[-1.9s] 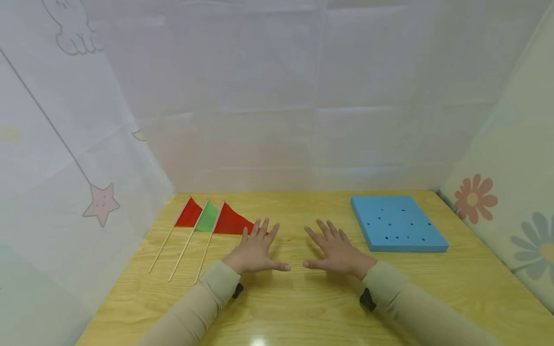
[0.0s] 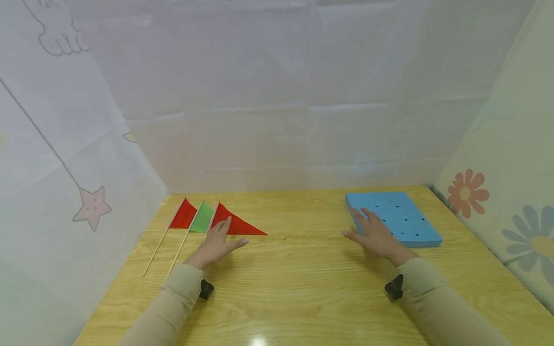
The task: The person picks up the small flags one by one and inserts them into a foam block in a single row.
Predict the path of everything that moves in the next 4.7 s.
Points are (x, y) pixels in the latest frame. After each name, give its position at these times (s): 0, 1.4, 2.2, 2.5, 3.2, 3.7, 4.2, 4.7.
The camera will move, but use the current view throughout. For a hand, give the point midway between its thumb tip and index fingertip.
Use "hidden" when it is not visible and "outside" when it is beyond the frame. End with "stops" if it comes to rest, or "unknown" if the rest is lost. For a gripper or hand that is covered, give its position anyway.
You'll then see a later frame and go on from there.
blue foam block: (392, 218) (392, 218) (392, 218) (390, 217) (390, 217) (389, 217) (381, 217) (369, 217)
small red flag: (222, 216) (222, 216) (222, 216) (222, 216) (223, 221) (222, 219) (221, 211) (203, 195)
left hand: (242, 229) (217, 229) (205, 240) (205, 241) (202, 239) (204, 242) (209, 238) (208, 228)
right hand: (354, 221) (419, 215) (442, 225) (442, 229) (441, 230) (439, 230) (428, 233) (415, 232)

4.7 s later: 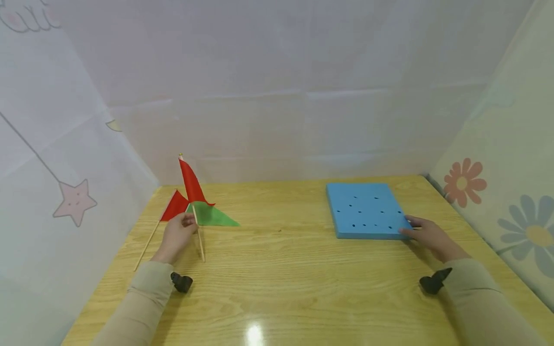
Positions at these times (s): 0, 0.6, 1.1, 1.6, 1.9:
blue foam block: (366, 210) (349, 210) (321, 212) (304, 213) (298, 213)
small red flag: (193, 189) (181, 184) (178, 183) (181, 179) (190, 173)
left hand: (200, 222) (200, 214) (198, 212) (202, 204) (210, 200)
right hand: (411, 224) (390, 224) (360, 223) (340, 224) (334, 225)

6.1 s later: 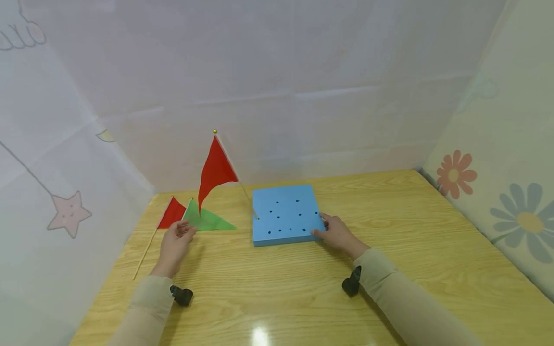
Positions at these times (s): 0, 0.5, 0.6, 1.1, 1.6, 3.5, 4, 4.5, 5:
small green flag: (196, 218) (196, 218) (196, 218) (196, 218) (196, 218) hidden (180, 192) (168, 183) (185, 175)
left hand: (196, 226) (178, 235) (174, 236) (165, 243) (164, 251) unknown

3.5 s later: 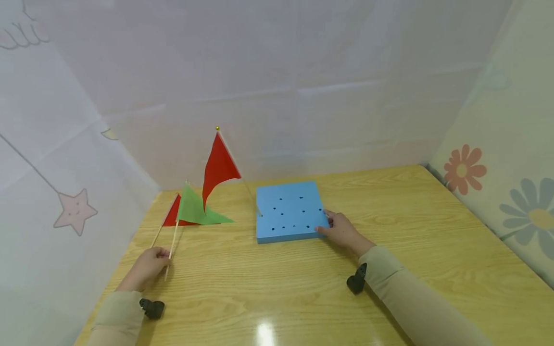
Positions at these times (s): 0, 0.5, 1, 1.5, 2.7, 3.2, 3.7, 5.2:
small green flag: hidden (183, 189) (171, 180) (187, 173) (250, 157) (263, 155) (266, 152) (279, 158)

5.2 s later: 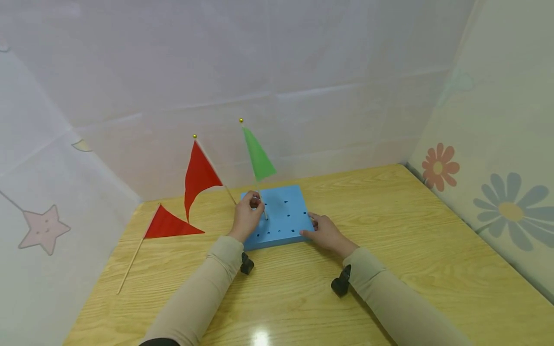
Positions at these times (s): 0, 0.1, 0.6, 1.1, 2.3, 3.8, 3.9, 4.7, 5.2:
left hand: (268, 202) (268, 202) (270, 205) (270, 209) (268, 212) (229, 229) (224, 231) (182, 242) (155, 247)

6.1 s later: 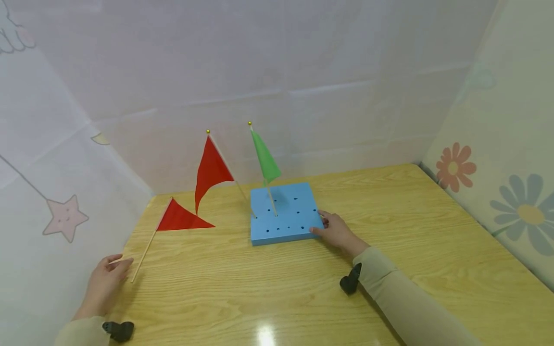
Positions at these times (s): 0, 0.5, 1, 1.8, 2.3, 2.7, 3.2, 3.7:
small red flag: (173, 219) (173, 219) (173, 219) (175, 220) (163, 211) (152, 198) (148, 189) (153, 178)

